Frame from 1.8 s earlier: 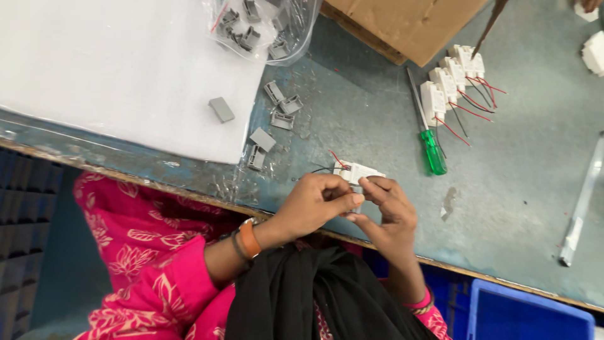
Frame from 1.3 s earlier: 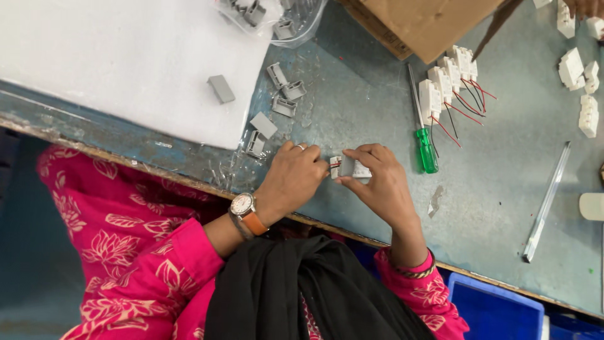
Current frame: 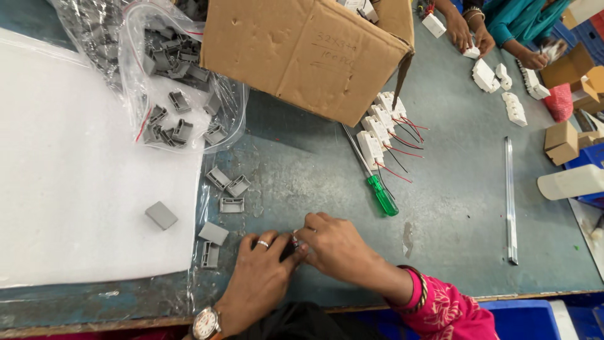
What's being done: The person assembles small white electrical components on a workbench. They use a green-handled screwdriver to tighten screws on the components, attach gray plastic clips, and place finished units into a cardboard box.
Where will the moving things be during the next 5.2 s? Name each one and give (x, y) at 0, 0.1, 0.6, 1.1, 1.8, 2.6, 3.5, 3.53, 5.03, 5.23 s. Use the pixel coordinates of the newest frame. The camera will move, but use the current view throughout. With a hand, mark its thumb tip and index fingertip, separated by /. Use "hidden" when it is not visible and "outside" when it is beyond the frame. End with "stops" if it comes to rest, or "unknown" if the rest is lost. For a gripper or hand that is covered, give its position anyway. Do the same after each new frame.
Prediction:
green-handled screwdriver: (372, 177) (372, 177) (365, 176) (380, 180) (381, 215) (341, 186) (320, 203) (321, 204) (405, 225) (405, 225)
white wired electrical module: (396, 106) (396, 106) (396, 106) (396, 106) (396, 106) (396, 106) (396, 106) (396, 106) (348, 146) (331, 172)
white wired electrical module: (388, 105) (388, 105) (388, 105) (388, 105) (388, 105) (388, 105) (388, 105) (388, 105) (335, 149) (320, 175)
white wired electrical module: (380, 117) (380, 117) (380, 117) (380, 117) (380, 117) (380, 117) (380, 117) (380, 117) (334, 172) (322, 204)
white wired electrical module: (375, 130) (375, 130) (375, 130) (375, 130) (375, 130) (375, 130) (375, 130) (375, 130) (323, 178) (309, 210)
white wired electrical module: (370, 149) (370, 149) (370, 149) (370, 149) (370, 149) (370, 149) (370, 149) (370, 149) (303, 182) (286, 217)
gray plastic clip: (301, 245) (302, 242) (302, 242) (297, 242) (295, 248) (294, 260) hidden hidden hidden hidden
left hand: (289, 266)/(301, 248) (289, 265)/(301, 246) (291, 271)/(295, 232) (289, 262)/(282, 236) (283, 266)/(279, 241) (295, 275)/(285, 247) unknown
right hand: (300, 254)/(296, 236) (308, 258)/(301, 238) (363, 189)/(375, 172) (386, 174)/(376, 180) (377, 213)/(351, 224) (331, 190)/(339, 190) (315, 209)/(315, 198) (319, 211)/(317, 201) (325, 150)/(332, 131) (324, 174)/(330, 149)

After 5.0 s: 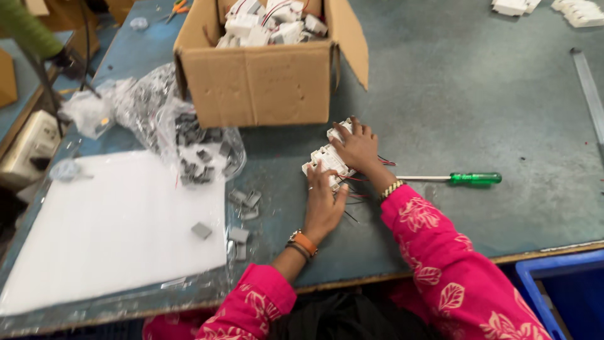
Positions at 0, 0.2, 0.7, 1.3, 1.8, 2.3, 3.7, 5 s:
green-handled screwdriver: (449, 178) (449, 178) (449, 178) (449, 178) (449, 178) (449, 178) (449, 178) (494, 185)
white wired electrical module: (347, 128) (337, 156) (326, 233) (332, 237) (332, 237) (332, 237) (334, 244) (340, 236)
white wired electrical module: (340, 136) (332, 163) (326, 215) (337, 215) stops
white wired electrical module: (336, 156) (331, 185) (314, 203) stops
white wired electrical module: (328, 164) (321, 193) (314, 187) stops
white wired electrical module: (316, 174) (310, 205) (305, 169) (312, 170) stops
gray plastic clip: (237, 197) (237, 197) (237, 197) (237, 196) (217, 175) (322, 257) (323, 246) (327, 242)
left hand: (347, 187)/(333, 168) (310, 198)/(294, 184) (313, 136)/(320, 137) (241, 204)/(239, 199) (232, 177)/(227, 175) (319, 251)/(325, 253) (321, 270)/(326, 256) (319, 248)/(316, 249)
right hand: (332, 141)/(335, 123) (330, 161)/(334, 139) (346, 260)/(340, 217) (324, 267)/(304, 246) (319, 253)/(306, 231) (328, 272)/(325, 242) (333, 257)/(322, 241) (556, 182)/(503, 184)

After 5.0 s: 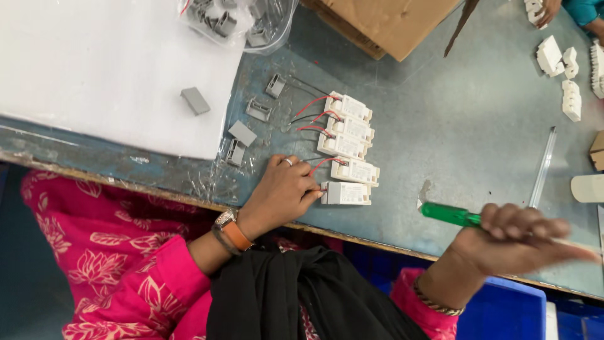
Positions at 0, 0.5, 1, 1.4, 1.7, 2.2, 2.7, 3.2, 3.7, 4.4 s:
green-handled screwdriver: (505, 225) (421, 168) (468, 226) (435, 153) (407, 160) (398, 158) (400, 164) (410, 175) stops
white wired electrical module: (346, 194) (345, 201) (344, 196) (348, 208) (427, 158) hidden hidden hidden hidden hidden
white wired electrical module: (355, 171) (355, 171) (355, 171) (355, 171) (355, 171) (355, 171) (355, 171) (364, 174) (358, 177) (360, 185)
gray plastic clip: (333, 193) (333, 199) (331, 195) (341, 211) (417, 137) hidden hidden hidden hidden hidden
gray plastic clip: (195, 100) (195, 100) (195, 100) (195, 100) (195, 100) (207, 95) (219, 91) (357, 166) (346, 174) (359, 175)
left hand: (320, 194)/(312, 192) (317, 196)/(309, 192) (316, 195)/(308, 191) (332, 210)/(324, 209) (403, 117)/(395, 129) (257, 33)/(251, 13) (234, 100)/(221, 88) (345, 174)/(347, 157) (323, 182)/(316, 183) (332, 210)/(349, 179)
right hand: (571, 256)/(526, 233) (418, 150)/(391, 168) (403, 207)/(432, 189) (425, 138)/(410, 158) (397, 155)/(404, 152) (394, 157)/(399, 154) (400, 160)/(407, 152) (354, 184)/(369, 152) (344, 190)/(352, 159) (356, 190)/(359, 175)

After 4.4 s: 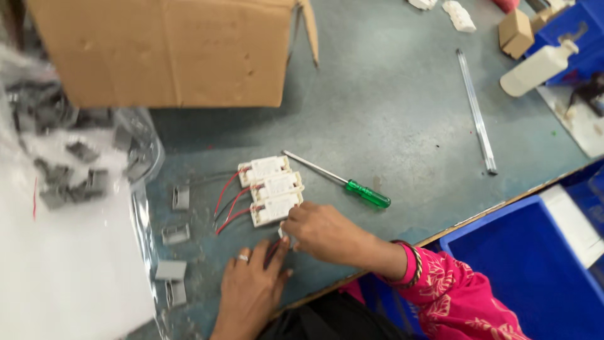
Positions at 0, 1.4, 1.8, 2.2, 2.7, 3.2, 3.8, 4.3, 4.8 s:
green-handled screwdriver: (346, 183) (346, 183) (346, 183) (346, 183) (338, 189) (390, 172) (309, 205) (328, 206) (369, 209)
white wired electrical module: (302, 231) (289, 230) (304, 233) (305, 234) (305, 234) (314, 231) (311, 233) stops
left hand: (289, 276)/(286, 239) (279, 265)/(280, 243) (288, 266)/(288, 245) (287, 267)/(288, 246) (286, 270)/(285, 239) (280, 263)/(273, 246) (275, 258)/(270, 256) stops
right hand: (297, 248)/(290, 233) (312, 230)/(305, 191) (490, 50)/(497, 53) (475, 55)/(486, 54) (332, 196)/(336, 184) (385, 169)/(369, 190) (307, 201)/(305, 226) (319, 208)/(318, 225) (362, 216)/(353, 233)

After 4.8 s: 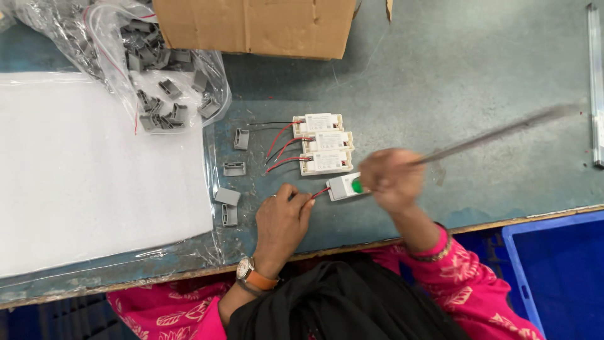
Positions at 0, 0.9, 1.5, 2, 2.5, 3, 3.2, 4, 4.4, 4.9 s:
green-handled screwdriver: (415, 162) (404, 90) (398, 91) (399, 94) (383, 99) (377, 98) (380, 96) (388, 93) stops
white wired electrical module: (351, 185) (377, 205) outside outside outside outside outside outside outside hidden
white wired electrical module: (326, 162) (326, 162) (326, 162) (320, 155) (311, 189) (313, 200) (313, 200) (313, 200) (313, 200) (322, 198)
white wired electrical module: (327, 142) (327, 142) (327, 142) (321, 135) (320, 158) stops
gray plastic clip: (336, 189) (380, 204) hidden hidden hidden hidden hidden hidden hidden hidden
gray plastic clip: (242, 139) (242, 139) (242, 139) (242, 139) (242, 139) (242, 139) (242, 139) (249, 121) (326, 200) (338, 188)
left hand: (311, 200)/(307, 196) (357, 196)/(349, 204) (372, 93)/(353, 39) (366, 153)/(348, 116) (370, 188)/(361, 142) (287, 186)/(276, 157) (177, 185)/(174, 175) (251, 131)/(257, 124) (335, 219)/(339, 212) (296, 211)/(294, 204)
right hand: (405, 168)/(394, 186) (398, 99)/(404, 78) (393, 98)/(399, 78) (391, 101)/(398, 81) (382, 108)/(382, 85) (373, 110)/(377, 88) (371, 103)/(376, 81) (333, 164)/(325, 142) (335, 215)/(319, 195) (344, 201)/(335, 171)

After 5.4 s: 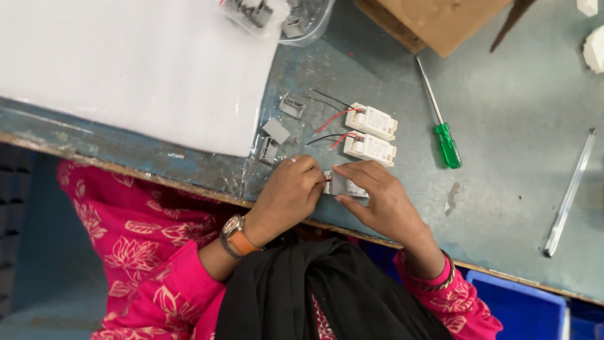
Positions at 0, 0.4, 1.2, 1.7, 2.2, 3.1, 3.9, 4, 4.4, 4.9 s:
green-handled screwdriver: (441, 124) (441, 124) (441, 124) (446, 120) (583, 117) (415, 161) (478, 124) (465, 124) (450, 116) (448, 116)
white wired electrical module: (347, 185) (351, 185) (340, 187) (355, 171) (352, 166) (351, 173) (398, 59) outside outside outside
white wired electrical module: (369, 148) (369, 148) (369, 148) (369, 148) (369, 148) (369, 148) (369, 148) (369, 148) (373, 144) (359, 176)
gray plastic clip: (339, 183) (336, 180) (334, 178) (347, 165) (338, 165) (343, 172) (427, 50) outside hidden hidden
left hand: (323, 183)/(321, 184) (326, 203)/(335, 191) (325, 195)/(333, 184) (341, 177)/(346, 160) (326, 168)/(323, 167) (336, 171)/(331, 170) (421, 39)/(415, 21) outside (389, 146)/(403, 103) (344, 159)/(357, 117)
right hand: (340, 199)/(337, 166) (340, 196)/(332, 162) (348, 192)/(345, 166) (452, 116)/(456, 117) outside/(571, 129) (406, 147)/(392, 180) (488, 113)/(488, 112) (477, 116)/(484, 111) (441, 128)/(465, 112) (434, 127)/(458, 112)

